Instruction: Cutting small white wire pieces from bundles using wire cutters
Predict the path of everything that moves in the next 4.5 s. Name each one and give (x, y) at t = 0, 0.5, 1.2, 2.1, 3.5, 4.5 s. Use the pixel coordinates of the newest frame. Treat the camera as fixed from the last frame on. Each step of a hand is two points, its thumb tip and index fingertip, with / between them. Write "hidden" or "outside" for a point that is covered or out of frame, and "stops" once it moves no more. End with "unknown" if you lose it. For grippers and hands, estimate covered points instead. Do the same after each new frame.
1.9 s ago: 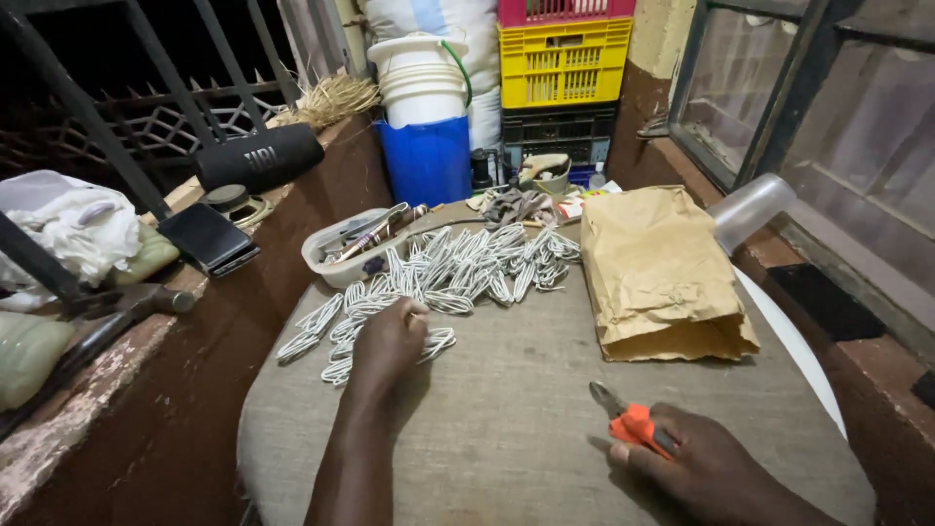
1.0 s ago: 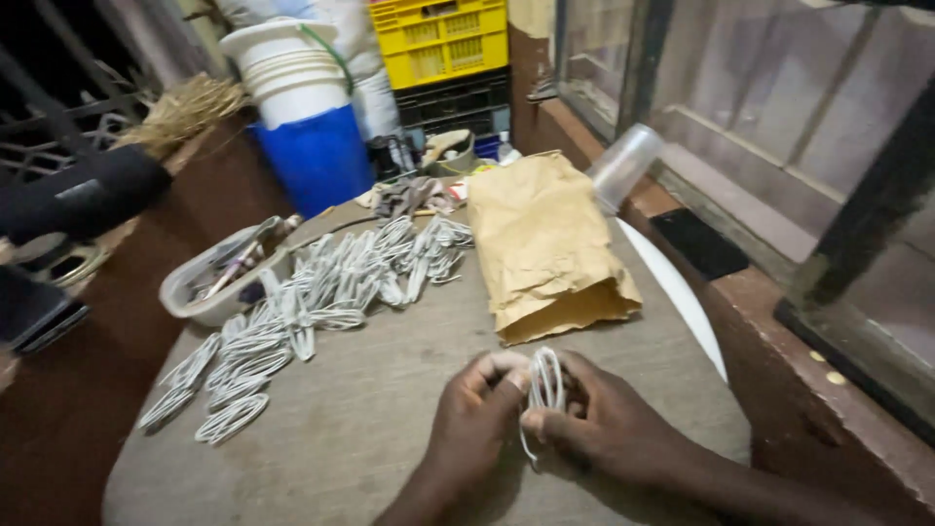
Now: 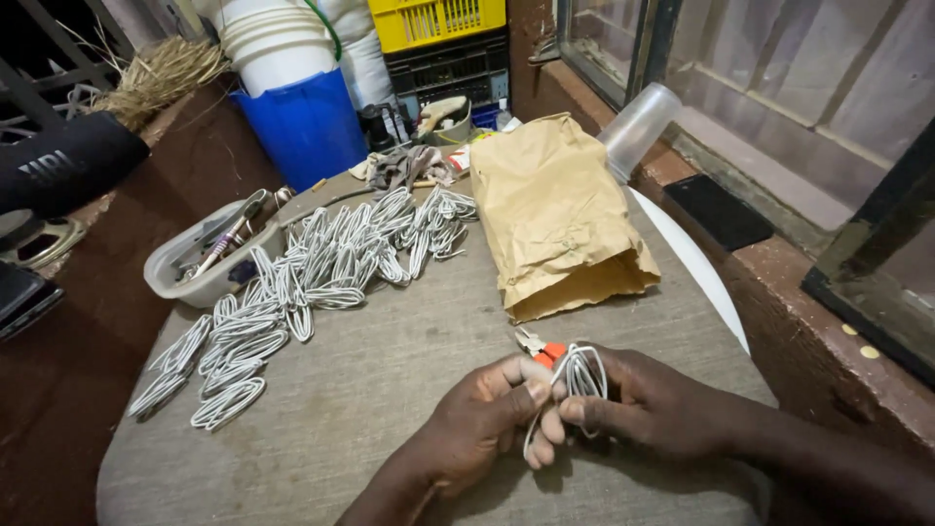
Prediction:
coiled white wire bundle: (581, 384) (586, 383) (589, 375) (548, 273) (557, 335) (606, 370)
left hand: (548, 388)/(557, 399) (543, 399)/(560, 414) (555, 388)/(570, 378) (483, 299)/(498, 283) (502, 349)/(519, 319) (521, 374)/(565, 340)
right hand: (558, 408)/(554, 428) (566, 411)/(580, 422) (563, 413)/(562, 401) (555, 307)/(552, 297) (553, 358)/(548, 329) (590, 331)/(614, 388)

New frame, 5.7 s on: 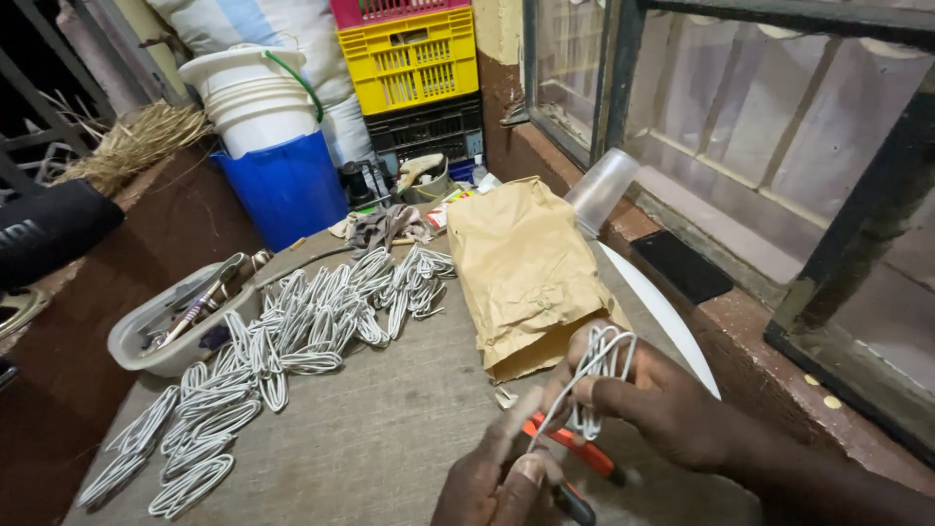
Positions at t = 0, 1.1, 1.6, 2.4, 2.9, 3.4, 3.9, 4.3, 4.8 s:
coiled white wire bundle: (599, 377) (583, 321) (659, 312) (616, 372) (658, 295) (661, 298) (628, 338) (607, 349) (605, 364)
left hand: (538, 456)/(546, 393) (482, 411)/(484, 355) (545, 456)/(563, 385) (559, 483)/(577, 409) (534, 440)/(576, 487) (553, 446)/(589, 517) (543, 463)/(569, 431) (534, 455)/(553, 438) (477, 439)/(491, 395)
right hand: (578, 384)/(566, 379) (592, 341)/(560, 358) (654, 278)/(613, 344) (598, 314)/(601, 410) (636, 279)/(631, 286) (635, 284)/(632, 294) (599, 320)/(603, 349) (580, 338)/(577, 355) (597, 395)/(603, 381)

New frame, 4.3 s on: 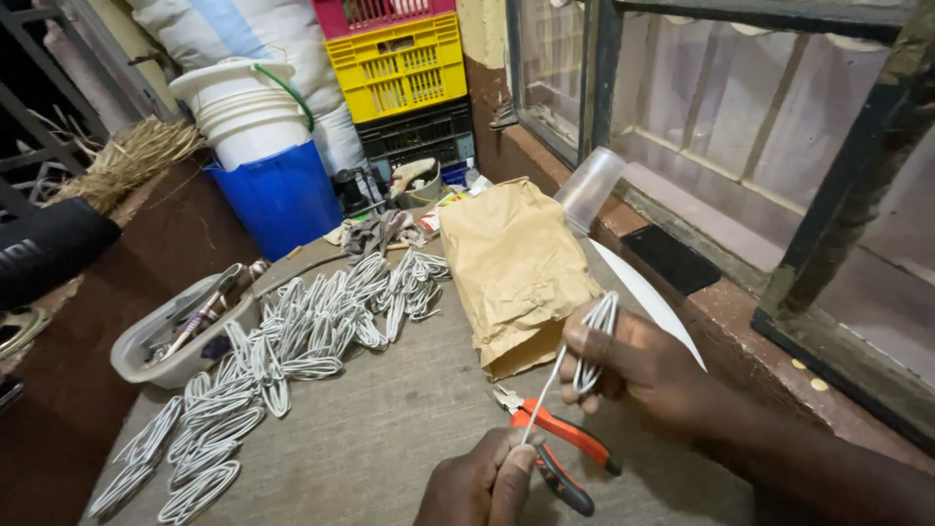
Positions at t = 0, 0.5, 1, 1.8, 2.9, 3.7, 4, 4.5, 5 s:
coiled white wire bundle: (595, 343) (593, 358) (571, 394) (592, 406) (570, 349) (597, 363) (558, 365) (563, 390) (561, 382)
left hand: (528, 449)/(547, 433) (471, 436)/(483, 392) (485, 441)/(501, 384) (493, 465)/(516, 410) (465, 451)/(478, 373) (508, 462)/(548, 392) (466, 444)/(520, 378) (494, 461)/(533, 398) (519, 432)/(526, 379)
right hand: (568, 334)/(566, 351) (588, 389)/(594, 375) (568, 375)/(556, 418) (582, 385)/(566, 429) (594, 326)/(552, 324) (567, 376)/(570, 340) (547, 376)/(535, 381) (532, 405)/(545, 438) (536, 425)/(546, 462)

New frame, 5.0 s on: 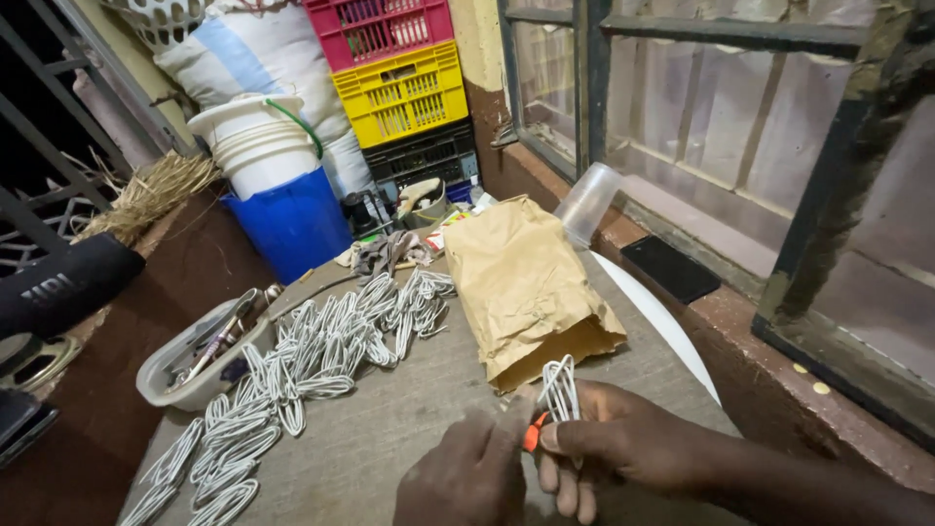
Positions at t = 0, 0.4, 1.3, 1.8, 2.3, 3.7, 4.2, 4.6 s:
coiled white wire bundle: (560, 397) (560, 409) (577, 464) (574, 457) (566, 429) (575, 381) (526, 455) (522, 506)
left hand: (521, 448)/(525, 396) (525, 499)/(537, 424) (513, 519)/(549, 465) (509, 502)/(538, 471) (526, 464)/(501, 479) (193, 443)/(227, 432) (185, 367)/(248, 395) (199, 379)/(263, 398)
right hand: (537, 440)/(549, 477) (572, 429)/(566, 424) (572, 487)/(591, 480) (574, 478)/(559, 464) (565, 436)/(555, 440) (575, 400)/(560, 371) (544, 465)/(521, 433) (534, 516)/(515, 486)

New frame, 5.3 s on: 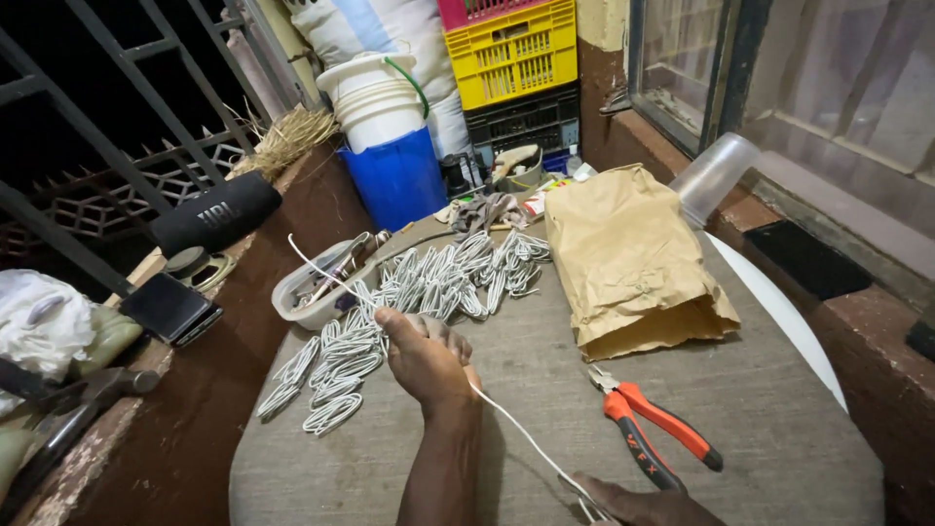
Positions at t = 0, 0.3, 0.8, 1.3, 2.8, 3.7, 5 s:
coiled white wire bundle: (595, 510) (593, 513) (525, 407) (547, 393) (570, 422) (552, 456) (539, 448)
left hand: (374, 313)/(420, 345) (410, 294)/(450, 316) (453, 300)/(489, 325) (529, 344)/(539, 375) (580, 415)/(563, 431) (582, 409)/(607, 409) (544, 372)/(564, 434)
right hand: outside/(570, 467) (597, 514)/(581, 510) (507, 322)/(514, 349) (510, 286)/(504, 314) (592, 243)/(580, 225) (618, 220)/(599, 210) (604, 229)/(582, 225)

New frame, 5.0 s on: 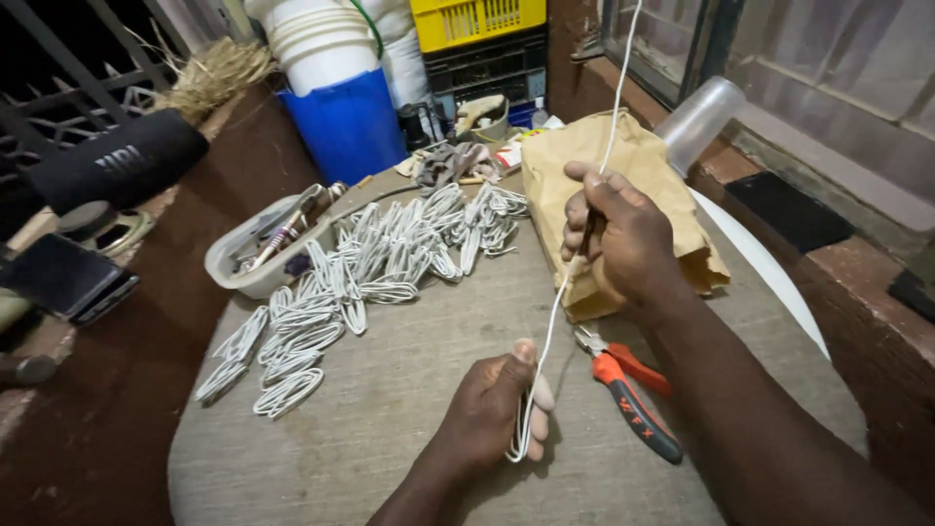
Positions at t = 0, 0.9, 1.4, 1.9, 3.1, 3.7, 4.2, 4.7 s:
coiled white wire bundle: (523, 422) (547, 389) (588, 452) (604, 433) (581, 398) (570, 387) (528, 394) (563, 408)
left hand: (527, 340)/(549, 406) (533, 383)/(545, 371) (605, 468)/(587, 454) (621, 445)/(609, 446) (603, 411)/(586, 406) (581, 384)/(570, 399) (527, 349)/(578, 364) (547, 361)/(604, 395)
right hand: (591, 179)/(565, 176) (572, 186)/(554, 165) (526, 221)/(478, 223) (588, 190)/(568, 176) (617, 170)/(591, 153) (647, 185)/(631, 156) (640, 165)/(621, 150) (654, 166)/(633, 146)

